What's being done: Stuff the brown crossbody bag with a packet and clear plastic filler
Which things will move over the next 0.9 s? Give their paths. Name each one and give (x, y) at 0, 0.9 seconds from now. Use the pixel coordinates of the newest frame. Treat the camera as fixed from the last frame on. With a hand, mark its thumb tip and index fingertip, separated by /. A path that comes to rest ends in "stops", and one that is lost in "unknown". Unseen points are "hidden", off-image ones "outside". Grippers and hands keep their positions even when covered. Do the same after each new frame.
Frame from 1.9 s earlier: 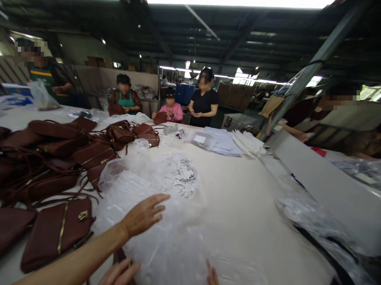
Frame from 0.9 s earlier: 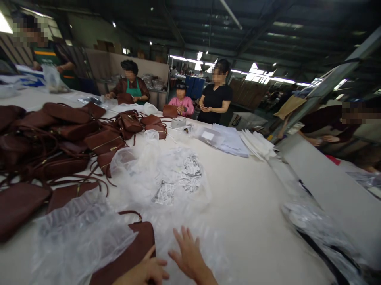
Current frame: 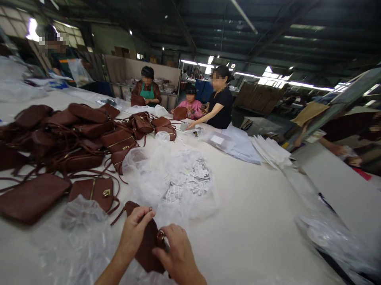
brown crossbody bag: (146, 241) (161, 248)
left hand: (154, 213)/(152, 218) (144, 214)/(142, 221)
right hand: (160, 249)/(159, 237) (183, 262)/(180, 252)

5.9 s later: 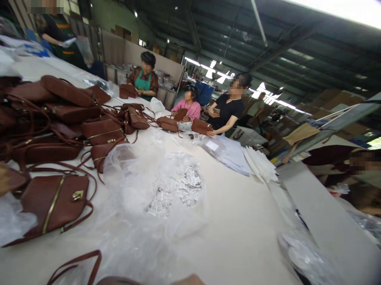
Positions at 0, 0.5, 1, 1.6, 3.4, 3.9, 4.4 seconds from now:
brown crossbody bag: (116, 282) outside outside outside outside outside outside
small white packet: hidden (159, 196) (176, 280) hidden hidden hidden hidden
clear plastic air-cushion filler: hidden hidden outside outside outside outside (173, 284)
right hand: (162, 265)/(155, 271) (160, 209)/(155, 203) (169, 270)/(167, 275) outside outside outside/(177, 260) outside/(171, 278)

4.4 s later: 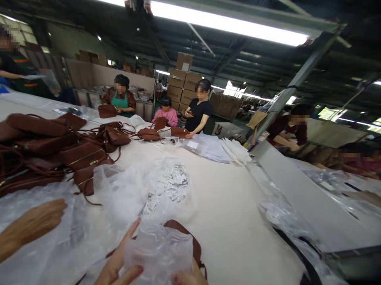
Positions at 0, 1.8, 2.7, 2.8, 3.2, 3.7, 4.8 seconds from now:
brown crossbody bag: (185, 241) hidden outside outside outside outside hidden
clear plastic air-cushion filler: (158, 253) hidden outside outside outside outside outside

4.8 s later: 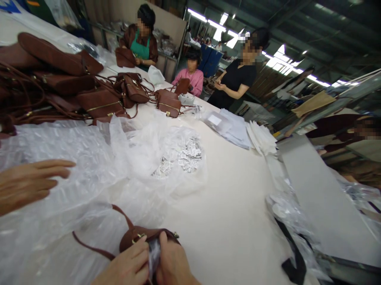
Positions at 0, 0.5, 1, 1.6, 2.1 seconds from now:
brown crossbody bag: hidden (138, 257) (149, 259) (155, 263) (155, 266)
clear plastic air-cushion filler: (154, 255) (137, 265) (146, 264) (158, 261) (159, 261)
right hand: (164, 270)/(159, 244) outside/(129, 250) unknown

